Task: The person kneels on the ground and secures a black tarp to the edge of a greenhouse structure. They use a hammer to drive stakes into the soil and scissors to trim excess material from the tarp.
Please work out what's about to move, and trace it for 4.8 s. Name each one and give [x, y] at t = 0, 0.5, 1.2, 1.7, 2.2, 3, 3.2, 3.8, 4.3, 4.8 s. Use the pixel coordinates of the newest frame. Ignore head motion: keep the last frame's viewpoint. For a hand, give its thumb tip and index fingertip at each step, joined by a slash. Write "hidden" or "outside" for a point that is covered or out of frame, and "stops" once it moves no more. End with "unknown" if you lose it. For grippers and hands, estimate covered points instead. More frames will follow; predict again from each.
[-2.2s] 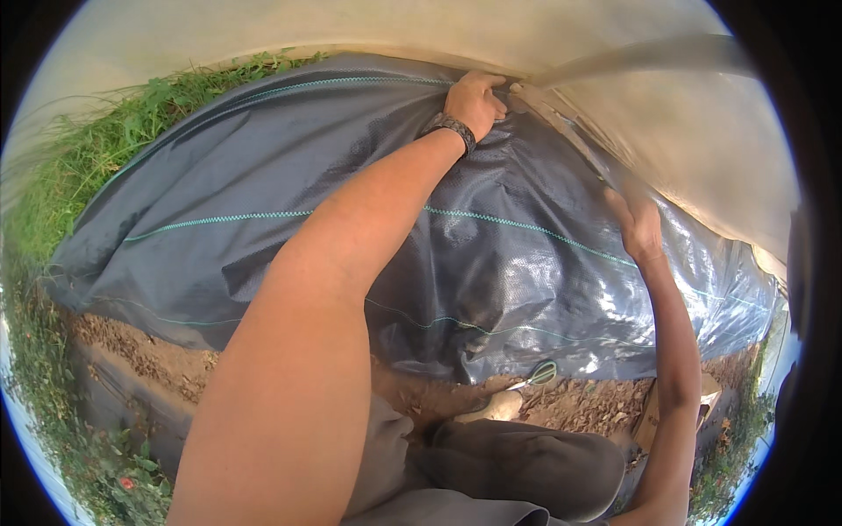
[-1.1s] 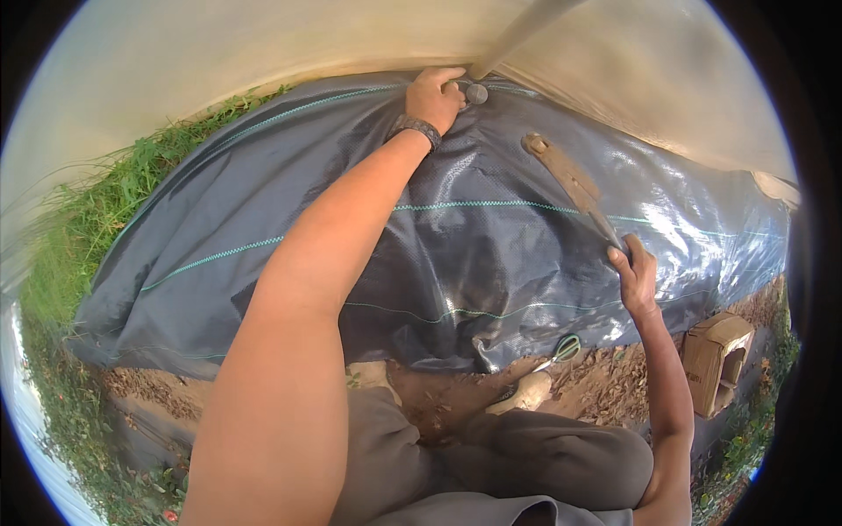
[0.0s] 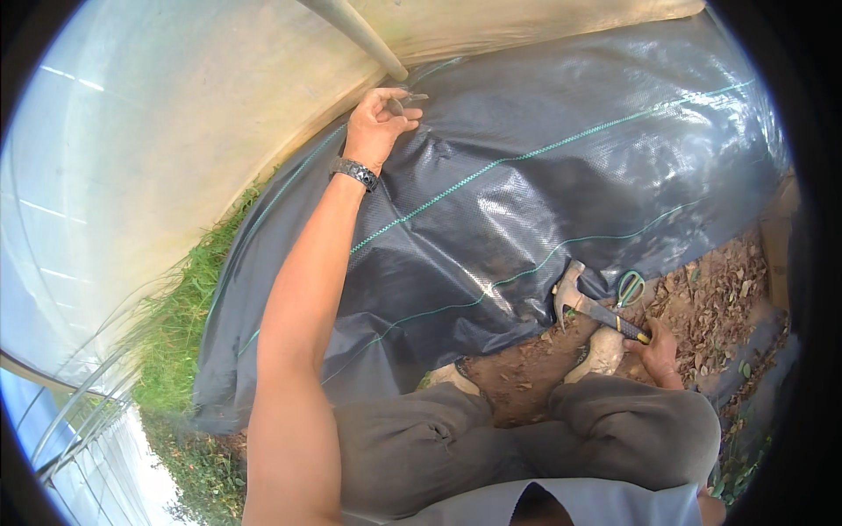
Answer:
claw hammer: [595, 310] [599, 312] [677, 302] [680, 302] [678, 308] [672, 300] [672, 301] [673, 311] stops
black plastic stake: hidden hidden hidden hidden hidden [393, 110] [392, 96] [398, 91] stops
left hand: [406, 121]/[407, 98] [512, 229]/[527, 223] [521, 370]/[537, 365] [494, 435]/[522, 435] [511, 438]/[508, 440] [393, 115]/[391, 107] [395, 96]/[384, 90] [407, 97]/[392, 86] [410, 90]/[387, 86] [398, 90]/[385, 83]
right hand: [628, 344]/[647, 334] [632, 344]/[645, 333] [671, 347]/[677, 352] [666, 342]/[678, 344] [666, 347]/[682, 341] [669, 342]/[683, 333] [664, 341]/[679, 332] [665, 349]/[682, 341] stops

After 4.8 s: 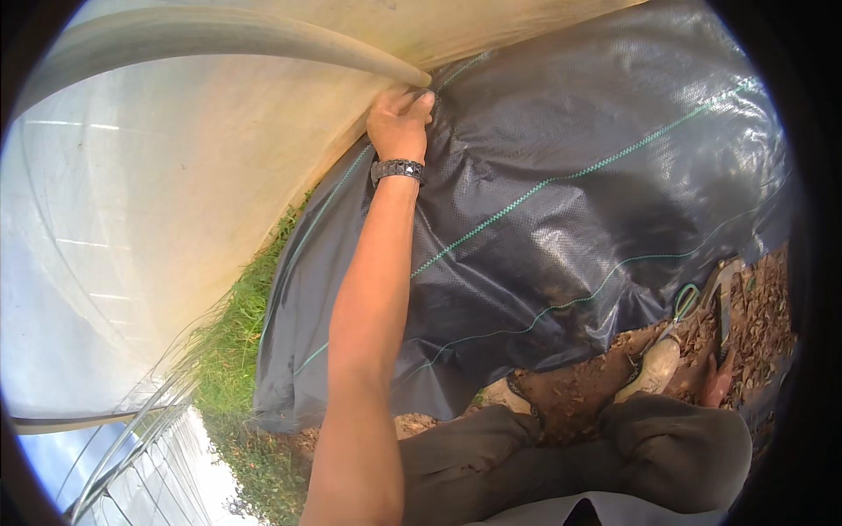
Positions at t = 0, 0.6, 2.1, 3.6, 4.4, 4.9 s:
claw hammer: [725, 313] [734, 304] [499, 63] [503, 45] [484, 32] [508, 45]
right hand: [716, 355]/[732, 346] [725, 347]/[729, 346] [549, 63]/[568, 42] [560, 62]/[561, 30] [552, 54]/[560, 26] [564, 63]/[581, 41]

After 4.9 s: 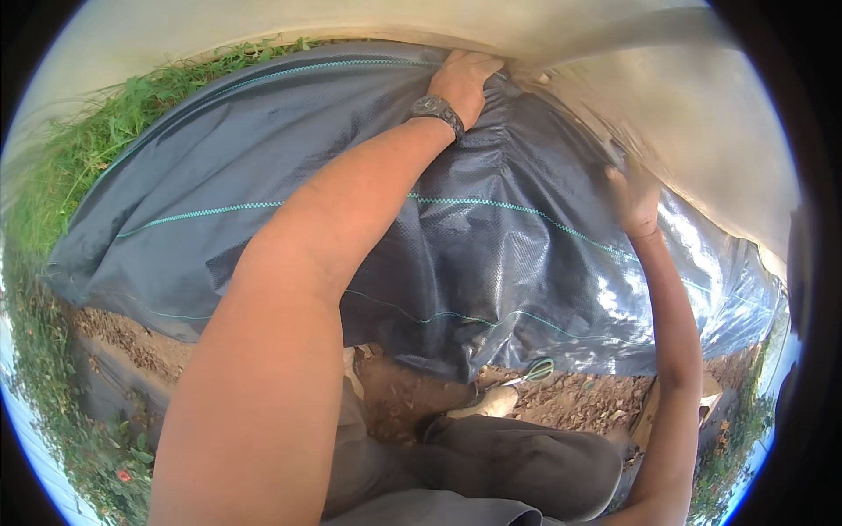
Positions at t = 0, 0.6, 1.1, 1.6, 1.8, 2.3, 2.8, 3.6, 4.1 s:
claw hammer: [581, 118] [521, 333] [455, 370] [491, 388] stops
cardboard box: [682, 408] [682, 408] [682, 408] [682, 408] [682, 408] [682, 408] [675, 419] [609, 425] [571, 458]
left hand: [473, 79]/[501, 62] [461, 80]/[488, 69] [337, 97]/[350, 62] [456, 218]/[507, 194] [452, 274]/[504, 258] [429, 255]/[476, 240] [433, 284]/[487, 274] [397, 217]/[440, 204] [408, 215]/[448, 204]
right hand: [599, 164]/[617, 165] [540, 369]/[526, 392] [480, 391]/[494, 398] [450, 372]/[464, 345] [438, 379]/[448, 356] [647, 401]/[665, 401] [658, 417]/[667, 417] [612, 441]/[627, 438] [564, 445]/[592, 437]

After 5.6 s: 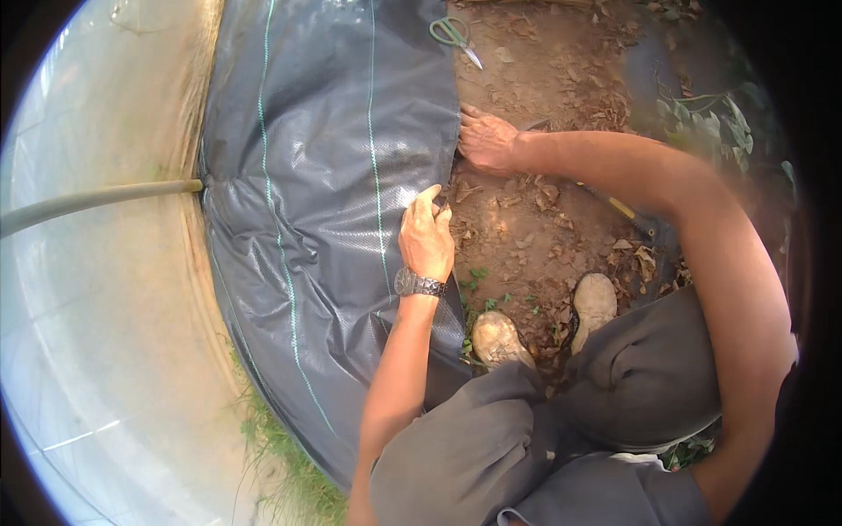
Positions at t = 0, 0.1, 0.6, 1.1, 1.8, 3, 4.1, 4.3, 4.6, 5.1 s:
black tarp with green stripes: [329, 210] [324, 207] [327, 209] [323, 205] [334, 241] [313, 241] [311, 198] stops
left hand: [448, 213]/[441, 190] [454, 225]/[454, 205] [462, 232]/[458, 214] [471, 234]/[461, 213] [434, 338]/[428, 302] [421, 216]/[415, 208] [411, 238]/[407, 225] [408, 242]/[405, 230] [407, 248]/[400, 235] [418, 241]/[408, 220]
right hand: [458, 167]/[431, 134] [440, 181]/[413, 160] [481, 188]/[455, 172] [467, 196]/[432, 165] [469, 194]/[432, 161] [459, 177]/[429, 150] [433, 170]/[425, 132] [411, 129]/[411, 87] [381, 150]/[382, 136] [401, 247]/[400, 235]

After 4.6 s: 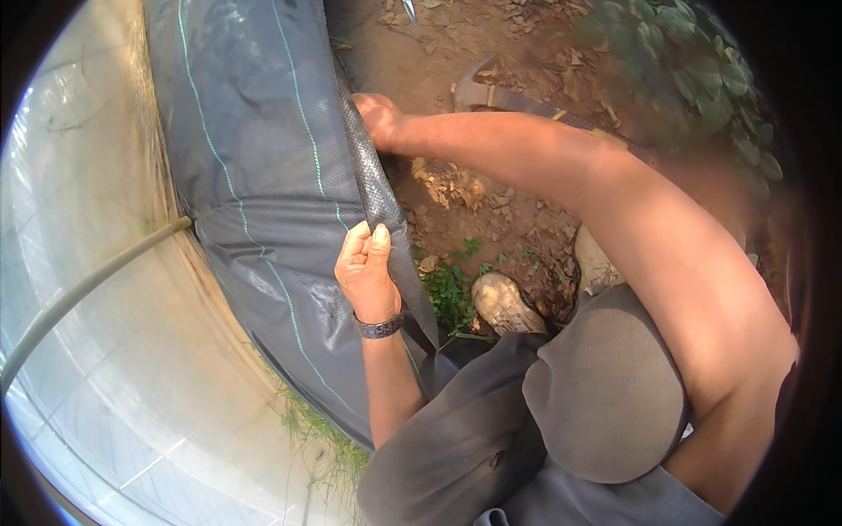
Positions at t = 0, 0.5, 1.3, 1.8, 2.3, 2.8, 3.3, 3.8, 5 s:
black tarp with green stripes: [276, 204] [284, 201] [284, 204] [285, 207] [295, 217] [306, 220] [322, 235] [311, 235] [312, 222]
left hand: [376, 232]/[368, 218] [394, 217]/[381, 198] [390, 227]/[380, 208] [403, 212]/[389, 189] [406, 201]/[394, 171] [415, 188]/[413, 163] [433, 193]/[428, 166] [415, 193]/[406, 162] [448, 236]/[439, 203]
right hand: [335, 137]/[336, 122] [387, 224]/[385, 210] [346, 55]/[327, 21] [365, 174]/[354, 154] [402, 229]/[388, 216] [473, 296]/[446, 283] [454, 227]/[453, 216] [455, 261]/[426, 219] [461, 200]/[424, 187]

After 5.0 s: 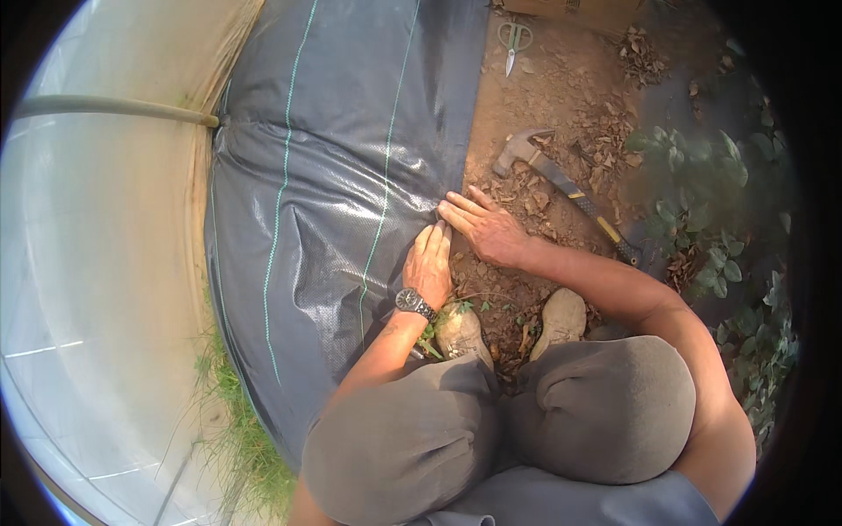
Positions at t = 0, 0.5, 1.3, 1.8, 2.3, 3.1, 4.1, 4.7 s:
green-handled scissors: [513, 47] [513, 47] [513, 47] [513, 47] [513, 47] [536, 72] [508, 77] [466, 192]
black tarp with green stripes: [335, 184] [330, 163] [346, 152] [336, 145] [339, 178] [322, 223] [325, 232] [334, 239]
right hand: [468, 230]/[444, 205] [463, 243]/[442, 218] [430, 184]/[422, 143] [463, 219]/[445, 177] [488, 157]/[471, 141] [547, 73]/[545, 56] [532, 94]/[506, 76] [471, 210]/[476, 195]

